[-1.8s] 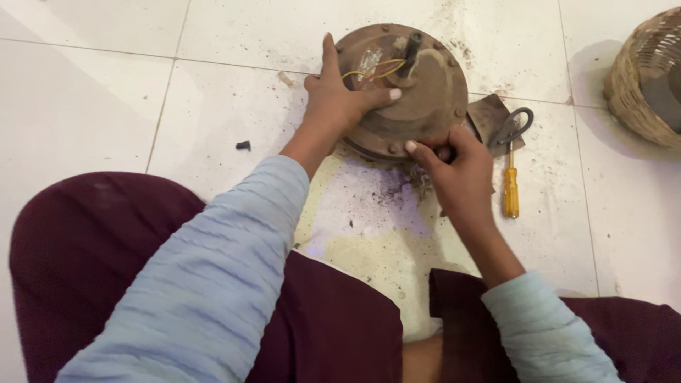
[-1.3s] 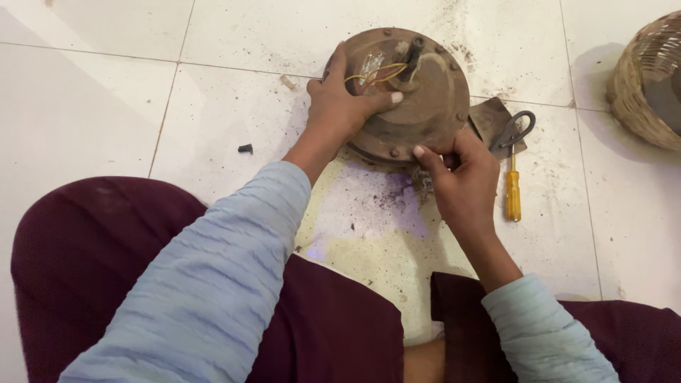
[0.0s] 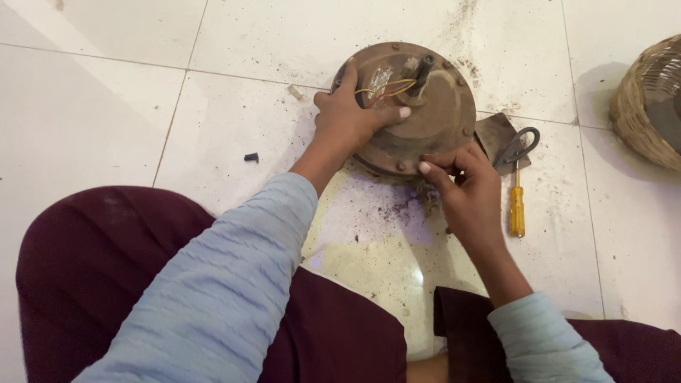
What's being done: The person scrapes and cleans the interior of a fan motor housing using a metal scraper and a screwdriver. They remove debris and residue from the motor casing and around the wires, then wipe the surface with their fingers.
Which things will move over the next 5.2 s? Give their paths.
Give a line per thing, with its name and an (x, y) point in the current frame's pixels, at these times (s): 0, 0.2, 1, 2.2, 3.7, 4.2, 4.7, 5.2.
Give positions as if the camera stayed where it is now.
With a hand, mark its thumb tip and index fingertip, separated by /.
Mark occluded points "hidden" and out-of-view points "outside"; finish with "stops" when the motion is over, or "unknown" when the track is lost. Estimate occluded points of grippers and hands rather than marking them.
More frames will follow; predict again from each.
brown piece of sandpaper: (499, 140) (499, 140) (509, 101) (396, 150) (428, 106) (460, 106) (434, 78) (436, 86)
left hand: (407, 118)/(347, 63) (407, 119)/(347, 63) (433, 122)/(390, 57) (383, 62)/(377, 48) (393, 64)/(389, 50) (367, 24)/(350, 2) (361, 48)/(358, 56) (367, 43)/(367, 61)
right hand: (421, 166)/(426, 163) (420, 167)/(430, 170) (525, 80)/(520, 74) (411, 172)/(395, 144) (446, 128)/(429, 92) (460, 121)/(460, 94) (438, 87)/(428, 64) (449, 101)/(438, 70)

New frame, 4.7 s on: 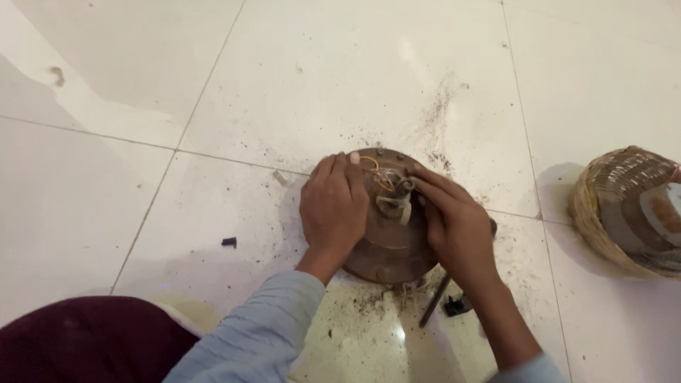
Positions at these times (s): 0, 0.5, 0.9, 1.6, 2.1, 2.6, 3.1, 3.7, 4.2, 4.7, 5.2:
brown piece of sandpaper: (418, 186) (419, 194) (420, 201) (451, 232) (441, 205) (447, 232) (441, 211) (440, 216) (435, 226) (421, 227) (397, 239)
left hand: (352, 157)/(348, 157) (357, 153)/(356, 162) (360, 154)/(359, 161) (356, 157)/(354, 171) (342, 164)/(320, 201) (372, 176)/(359, 158) (366, 167)/(355, 156) (359, 162)/(351, 159) (358, 166)/(352, 161) stops
right hand: (422, 197)/(413, 176) (433, 208)/(422, 180) (423, 215)/(415, 189) (453, 245)/(448, 224) (441, 209)/(431, 188) (441, 239)/(443, 216) (424, 228)/(436, 201) (421, 233)/(430, 211) (429, 231)/(460, 215) (422, 248)/(421, 233) (398, 260)/(392, 240)

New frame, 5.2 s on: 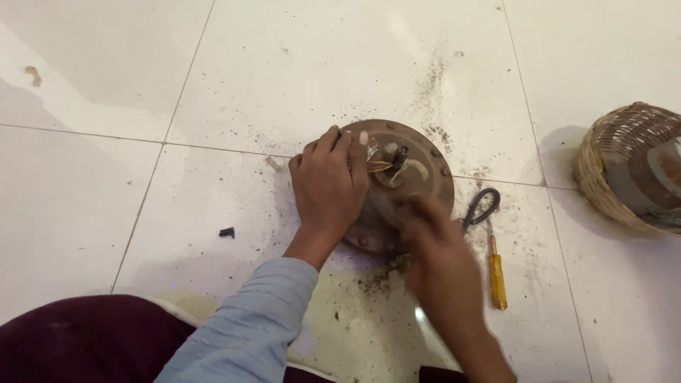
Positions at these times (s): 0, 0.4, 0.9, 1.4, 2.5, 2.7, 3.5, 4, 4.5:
brown piece of sandpaper: (408, 211) (402, 215) (393, 220) (384, 227) (461, 199) stops
dark loop-handled metal screwdriver: (466, 224) (466, 224) (466, 224) (466, 224) (458, 241) (465, 242) (576, 222) (502, 204) (492, 213)
left hand: (362, 140)/(350, 136) (363, 139)/(350, 136) (361, 139)/(353, 128) (361, 138)/(353, 122) (381, 151)/(332, 120) (413, 172)/(362, 111) (411, 163)/(402, 128) (414, 158)/(399, 136) (412, 158)/(398, 141)
right hand: (409, 235)/(401, 215) (409, 239)/(405, 208) (399, 238)/(392, 212) (394, 244)/(383, 218) (463, 213)/(507, 193) (472, 200)/(511, 189) outside (625, 143)/(560, 195) (611, 160)/(528, 207)

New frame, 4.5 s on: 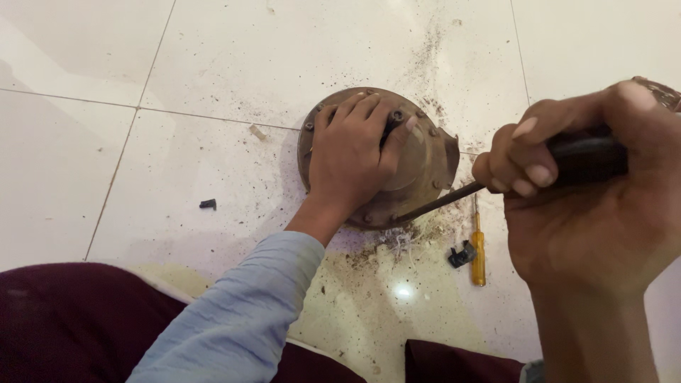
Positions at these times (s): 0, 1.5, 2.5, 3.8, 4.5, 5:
dark loop-handled metal screwdriver: (495, 179) (516, 193) (460, 197) (455, 167) (483, 191) (458, 196)
right hand: (635, 113)/(536, 170) (626, 158)/(527, 231) (605, 156)/(523, 211) (543, 84)/(515, 165) (650, 105)/(533, 170) (589, 113)/(542, 195)

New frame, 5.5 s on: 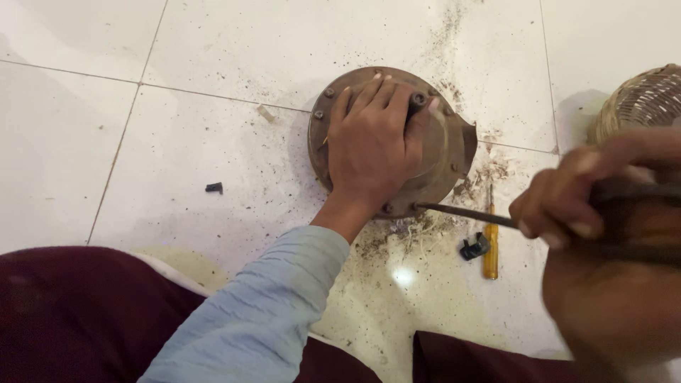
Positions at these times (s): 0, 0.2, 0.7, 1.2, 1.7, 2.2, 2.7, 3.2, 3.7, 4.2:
dark loop-handled metal screwdriver: (516, 223) (517, 203) (488, 179) (488, 214) (484, 185) (495, 189) (474, 172) (486, 196) (491, 167) (503, 174)
right hand: outside/(581, 199) (645, 134)/(570, 167) (642, 76)/(556, 177) outside/(568, 228) (669, 93)/(569, 172) outside/(561, 195) (643, 66)/(567, 154) (620, 206)/(520, 226) (622, 122)/(579, 166) outside/(576, 161)

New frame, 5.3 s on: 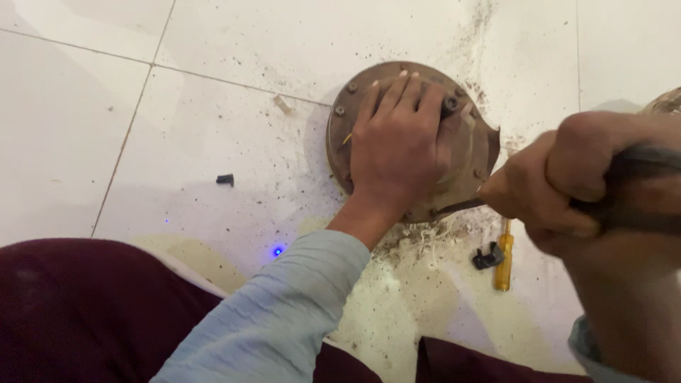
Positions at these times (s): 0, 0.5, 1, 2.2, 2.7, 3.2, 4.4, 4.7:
dark loop-handled metal screwdriver: (495, 199) (508, 209) (538, 196) (527, 212) (527, 200) (538, 224) (542, 216) (527, 245)
right hand: outside/(598, 204) (676, 202)/(609, 242) (652, 166)/(671, 204) (565, 260)/(643, 230) (614, 194)/(586, 199) outside/(636, 246) (570, 265)/(652, 252) outside/(610, 270)

